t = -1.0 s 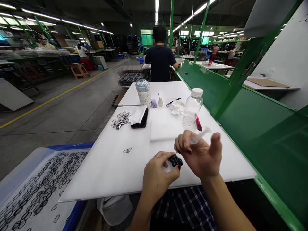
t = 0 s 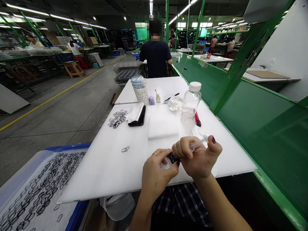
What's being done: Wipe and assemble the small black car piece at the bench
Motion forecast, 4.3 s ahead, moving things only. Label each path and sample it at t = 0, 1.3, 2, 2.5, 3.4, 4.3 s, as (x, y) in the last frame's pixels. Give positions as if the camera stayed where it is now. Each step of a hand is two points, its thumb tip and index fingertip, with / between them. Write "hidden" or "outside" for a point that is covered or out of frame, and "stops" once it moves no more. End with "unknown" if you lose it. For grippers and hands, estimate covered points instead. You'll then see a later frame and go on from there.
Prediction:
clear glue syringe: (196, 145) (189, 145) (168, 116) stops
white wiping cloth: (200, 133) (200, 133) (205, 153) (199, 147) (207, 144) (206, 143)
left hand: (174, 163)/(176, 152) (175, 165)/(177, 152) (171, 172)/(175, 152) (175, 177)/(177, 155) (120, 152)/(121, 151) (125, 154)/(127, 150)
right hand: (209, 134)/(194, 159) (208, 128)/(190, 153) (198, 125)/(202, 133) (201, 132)/(202, 139) (211, 131)/(210, 133) (218, 128)/(215, 136)

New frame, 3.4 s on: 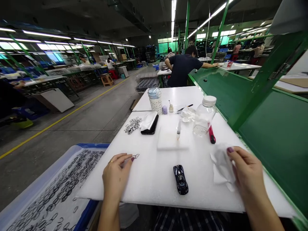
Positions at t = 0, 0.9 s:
right hand: (227, 151)/(227, 152) (237, 149)/(233, 157)

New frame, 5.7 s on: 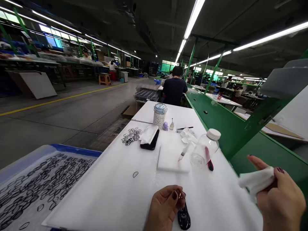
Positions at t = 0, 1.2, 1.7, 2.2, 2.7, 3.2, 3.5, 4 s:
small black toy car: (183, 216) (183, 216) (183, 216) (185, 206) (184, 206) (186, 206) (184, 206) (186, 204)
white wiping cloth: (257, 181) (214, 205) (221, 205) (200, 209) (199, 209) (207, 208) (199, 211) (214, 191)
small black-rimmed car window piece: hidden (179, 194) (184, 206) hidden hidden hidden hidden hidden
right hand: (265, 167)/(263, 171) (209, 196)/(204, 196) (240, 190)/(232, 193) (193, 207)/(196, 213) (191, 208)/(195, 213) (201, 205)/(201, 207) (198, 218)/(190, 207) (205, 196)/(203, 182)

